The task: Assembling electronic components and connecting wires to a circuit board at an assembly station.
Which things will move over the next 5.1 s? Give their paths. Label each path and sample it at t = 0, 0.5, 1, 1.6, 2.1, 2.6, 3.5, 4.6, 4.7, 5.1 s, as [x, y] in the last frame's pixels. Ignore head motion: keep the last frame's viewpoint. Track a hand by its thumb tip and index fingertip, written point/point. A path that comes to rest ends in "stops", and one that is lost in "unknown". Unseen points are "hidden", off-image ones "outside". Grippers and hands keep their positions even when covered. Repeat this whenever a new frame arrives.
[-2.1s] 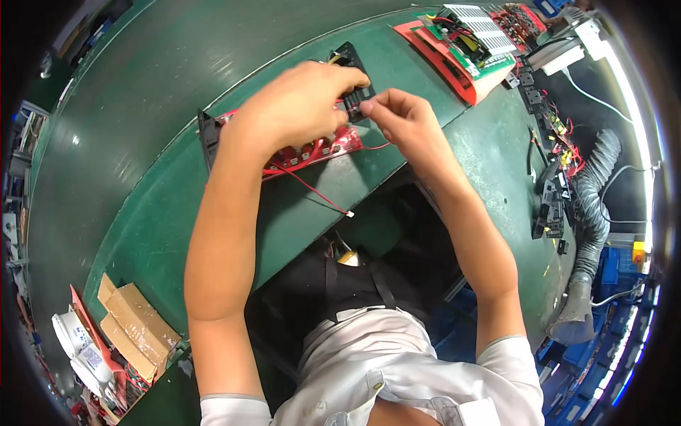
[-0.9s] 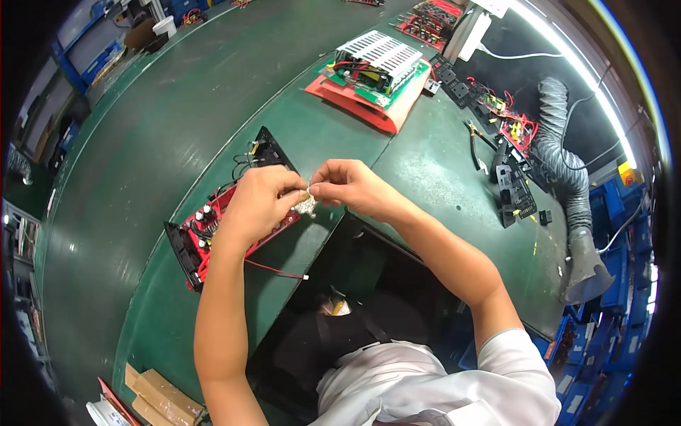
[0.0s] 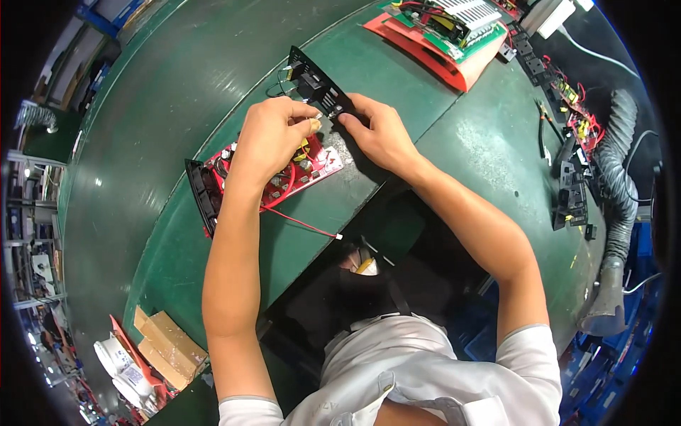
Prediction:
left hand: [313, 123]/[311, 111] [314, 128]/[314, 116] [315, 126]/[312, 118] [303, 89]/[298, 83] [302, 67]/[318, 74] [330, 130]/[336, 114] [293, 141]/[305, 110] [316, 165]/[318, 153] [318, 163]/[318, 151] [317, 149]/[319, 140]
right hand: [339, 115]/[334, 101] [342, 117]/[330, 101] [341, 120]/[332, 96] [337, 124]/[335, 98] [318, 133]/[320, 143] [348, 126]/[345, 132] [327, 178]/[328, 163] [329, 162]/[337, 169] [325, 161]/[334, 171] [339, 148]/[340, 155]

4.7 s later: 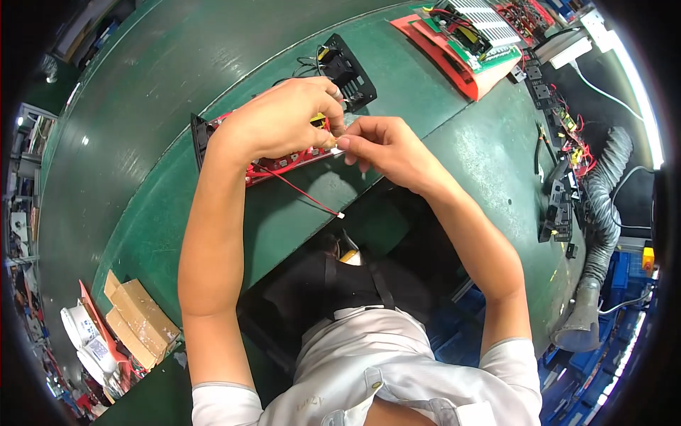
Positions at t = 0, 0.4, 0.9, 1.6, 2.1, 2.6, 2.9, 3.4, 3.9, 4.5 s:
red circuit board with black end panels: [277, 135] [276, 136] [280, 135] [284, 134] [285, 132] [293, 130] [293, 131] [283, 133] [292, 135] [301, 125]
left hand: [332, 139]/[332, 128] [334, 125]/[336, 117] [339, 122]/[339, 113] [340, 102]/[340, 93] [329, 99]/[329, 91] [329, 105]/[329, 94] [329, 105]/[328, 96] [340, 106]/[340, 105] [276, 100]/[263, 73] [251, 150]/[219, 109]
right hand: [340, 138]/[345, 151] [356, 128]/[354, 135] [356, 124]/[355, 133] [355, 97]/[354, 102] [353, 106]/[350, 80] [354, 108]/[353, 79] [353, 108]/[353, 78] [350, 117]/[352, 89] [362, 115]/[359, 99] [402, 96]/[396, 95]

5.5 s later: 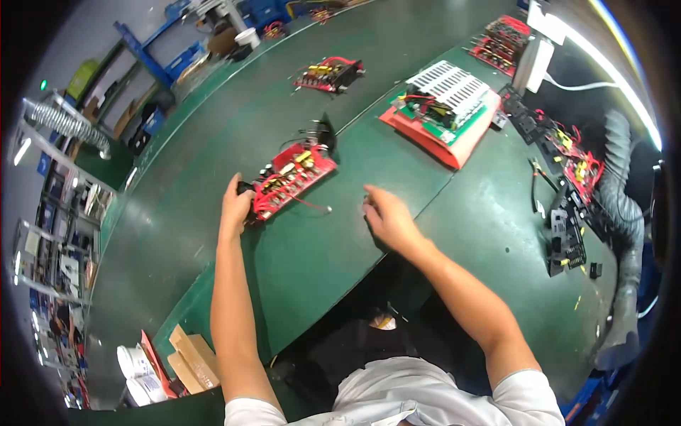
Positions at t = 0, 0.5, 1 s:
red circuit board with black end panels: [289, 176] [248, 160] [222, 171]
left hand: [251, 193]/[239, 174] [222, 149]/[207, 136] [308, 99]/[301, 82]
right hand: [368, 204]/[367, 186] [464, 330]/[475, 322] [448, 390]/[445, 388]

